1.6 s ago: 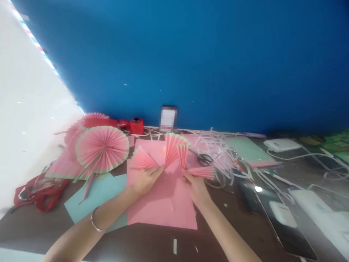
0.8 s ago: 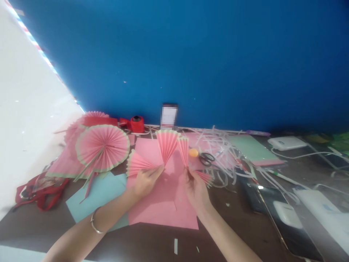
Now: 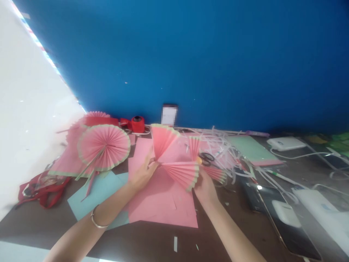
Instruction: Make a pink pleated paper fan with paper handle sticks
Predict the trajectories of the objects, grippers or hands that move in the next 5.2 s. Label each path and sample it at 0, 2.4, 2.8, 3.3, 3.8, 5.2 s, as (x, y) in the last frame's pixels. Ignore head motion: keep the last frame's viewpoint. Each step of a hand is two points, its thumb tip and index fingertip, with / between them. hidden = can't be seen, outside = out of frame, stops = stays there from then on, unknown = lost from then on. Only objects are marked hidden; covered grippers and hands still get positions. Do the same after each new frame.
pink pleated paper section with green edge: (168, 156) (174, 184) (175, 185) (174, 186) (173, 184) (168, 172)
pink pleated paper section with green edge: (202, 163) (192, 174) (192, 177) (190, 175) (190, 174) (191, 172)
left hand: (157, 168)/(161, 165) (171, 184)/(172, 170) (171, 179)/(173, 174) (168, 178)/(170, 162) (169, 178)/(174, 166) (163, 172)/(165, 158)
right hand: (196, 165)/(196, 164) (181, 174)/(181, 172) (177, 174)/(175, 174) (176, 175)/(174, 174) (176, 175)/(173, 173) (179, 175)/(178, 172)

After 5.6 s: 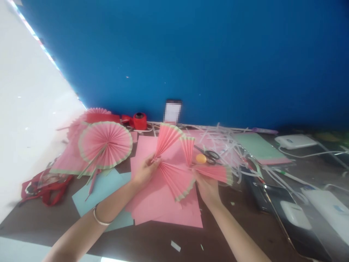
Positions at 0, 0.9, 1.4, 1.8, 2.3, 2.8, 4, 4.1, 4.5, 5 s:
pink pleated paper section with green edge: (168, 162) (167, 150) (164, 144) (160, 140) (168, 150) (162, 150) (151, 154) (148, 153) (173, 152) (174, 165)
pink pleated paper section with green edge: (201, 165) (205, 171) (206, 167) (205, 165) (197, 170) (196, 161) (209, 169) (207, 169) (193, 177) (187, 183)
left hand: (160, 159)/(162, 154) (150, 152)/(149, 147) (151, 152)/(150, 151) (155, 153)/(155, 153) (168, 167)/(172, 163) (164, 163)/(166, 160) (168, 174)/(168, 166) (166, 170)/(166, 165) (168, 174)/(172, 172) (171, 183)/(174, 191)
right hand: (193, 169)/(192, 168) (196, 169)/(195, 165) (196, 165)/(193, 162) (187, 171)/(188, 168) (180, 178)/(180, 169) (183, 170)/(185, 175) (196, 172)/(189, 174) (193, 175)/(186, 175) (183, 187)/(176, 173) (179, 201)/(172, 189)

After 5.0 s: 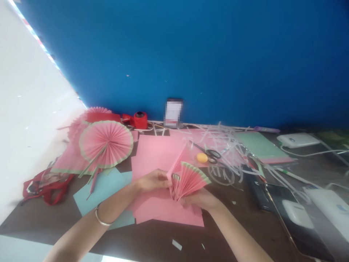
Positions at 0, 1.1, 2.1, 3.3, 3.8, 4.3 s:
pink pleated paper section with green edge: (176, 164) (180, 156) (176, 153) (169, 157) (143, 153) (150, 160)
pink pleated paper section with green edge: (188, 182) (191, 172) (193, 171) (204, 169) (193, 167) (198, 169)
left hand: (173, 183)/(175, 190) (171, 169)/(179, 168) (173, 173)/(175, 165) (157, 155)/(158, 162) (157, 154)/(163, 155) (164, 162)/(168, 164)
right hand: (180, 200)/(173, 188) (178, 182)/(173, 168) (180, 182)/(177, 173) (185, 178)/(186, 178) (196, 175)/(194, 171) (190, 179)/(189, 177)

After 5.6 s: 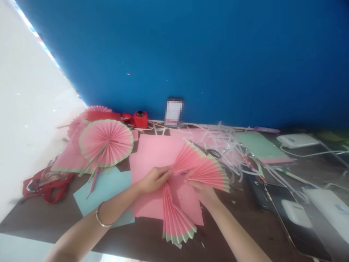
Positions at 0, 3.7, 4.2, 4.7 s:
pink pleated paper section with green edge: (173, 186) (177, 165) (176, 165) (178, 159)
pink pleated paper section with green edge: (206, 173) (194, 179) (192, 178) (191, 173)
left hand: (173, 173)/(178, 175) (177, 182)/(175, 159) (178, 186)/(181, 167) (175, 185)/(181, 169)
right hand: (185, 179)/(186, 178) (179, 183)/(179, 183) (180, 184)/(179, 180) (179, 182)/(179, 170)

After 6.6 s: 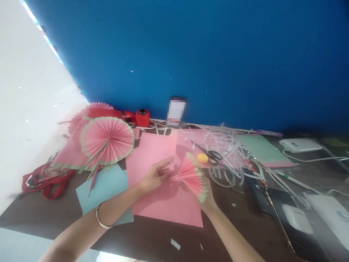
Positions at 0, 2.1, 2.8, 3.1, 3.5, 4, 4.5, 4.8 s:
pink pleated paper section with green edge: (172, 156) (145, 164) (139, 160) (140, 161) (140, 160) (138, 159) (138, 162) (138, 164)
pink pleated paper section with green edge: (191, 175) (199, 172) (195, 174) (195, 182) (197, 177) (188, 173) (190, 178) (192, 178)
left hand: (175, 172)/(175, 157) (163, 168)/(173, 167) (161, 164)/(170, 163) (163, 165)/(170, 164) (160, 160)/(164, 155) (154, 157)/(160, 155) (159, 162)/(163, 162) (160, 162)/(165, 161)
right hand: (184, 182)/(183, 176) (190, 175)/(189, 169) (199, 175)/(196, 162) (198, 176)/(190, 172) (204, 173)/(194, 169) (188, 178)/(190, 163) (197, 175)/(188, 168) (193, 172)/(192, 169)

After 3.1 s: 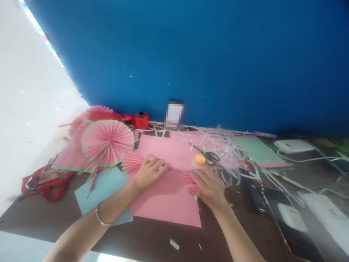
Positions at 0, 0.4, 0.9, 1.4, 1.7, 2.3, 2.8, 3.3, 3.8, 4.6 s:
pink pleated paper section with green edge: (139, 162) (139, 161) (138, 161) (137, 164) (137, 165) (137, 169) (146, 170) (145, 170) (141, 168) (141, 170)
pink pleated paper section with green edge: (193, 182) (195, 177) (186, 174) (188, 178) (190, 178) (183, 185) (189, 182) (187, 177) (189, 183) (191, 188)
left hand: (162, 166)/(169, 165) (158, 161)/(163, 157) (153, 158)/(159, 157) (158, 163)/(162, 163) (159, 164)/(164, 162) (166, 166)/(164, 168) (167, 176)/(180, 165) (170, 172)/(176, 171) (170, 169)/(173, 169) (171, 172)/(173, 172)
right hand: (196, 176)/(188, 173) (201, 174)/(192, 169) (186, 179)/(188, 164) (195, 175)/(186, 169) (191, 172)/(189, 170) (185, 178)/(179, 177) (181, 178)/(181, 177) (186, 173)/(183, 171) (187, 173)/(187, 172) (180, 177)/(181, 183)

